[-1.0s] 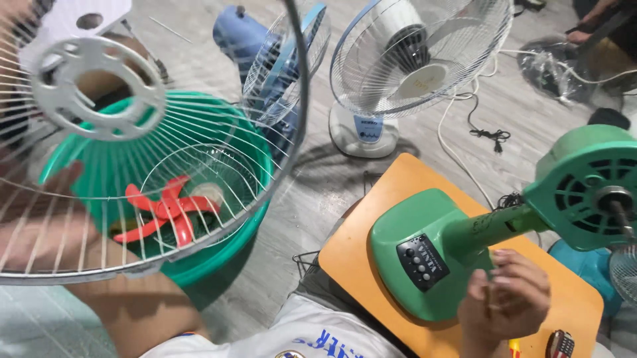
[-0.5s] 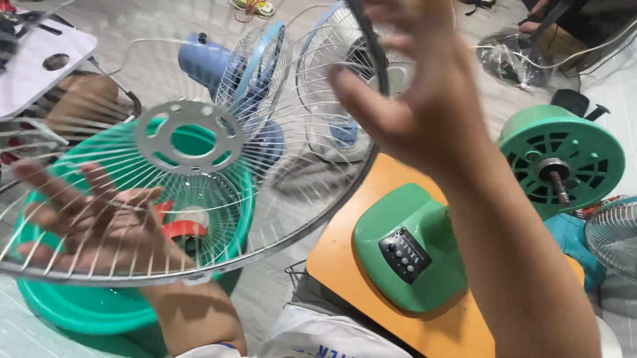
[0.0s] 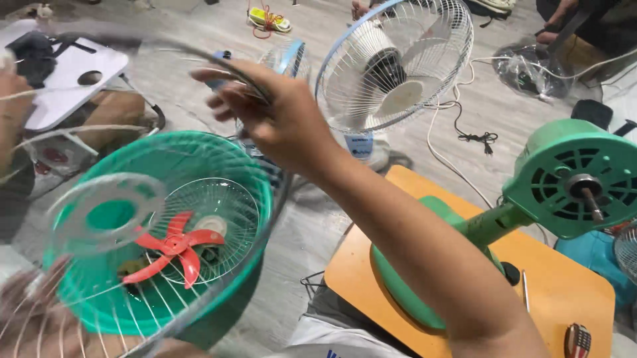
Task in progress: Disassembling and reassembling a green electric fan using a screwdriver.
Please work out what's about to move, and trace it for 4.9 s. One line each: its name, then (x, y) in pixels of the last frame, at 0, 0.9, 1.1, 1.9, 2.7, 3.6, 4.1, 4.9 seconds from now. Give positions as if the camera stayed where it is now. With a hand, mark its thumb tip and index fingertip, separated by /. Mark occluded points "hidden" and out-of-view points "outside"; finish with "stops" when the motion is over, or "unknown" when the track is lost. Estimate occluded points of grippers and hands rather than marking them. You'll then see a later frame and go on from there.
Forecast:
round wire fan grille with grey rim: (108, 211) (226, 156) (333, 178) (619, 224) (624, 217) (613, 190) (597, 195) (596, 195)
left hand: (18, 124)/(28, 105) (110, 261)/(133, 193) (173, 230)/(205, 171) (399, 193)/(418, 144) (426, 228)/(432, 130) (430, 211)/(436, 112) (445, 227)/(448, 115) (435, 213)/(446, 117)
right hand: (244, 114)/(210, 79) (359, 90)/(373, 48) (538, 192)/(571, 144) outside outside outside outside (577, 225)/(594, 178)

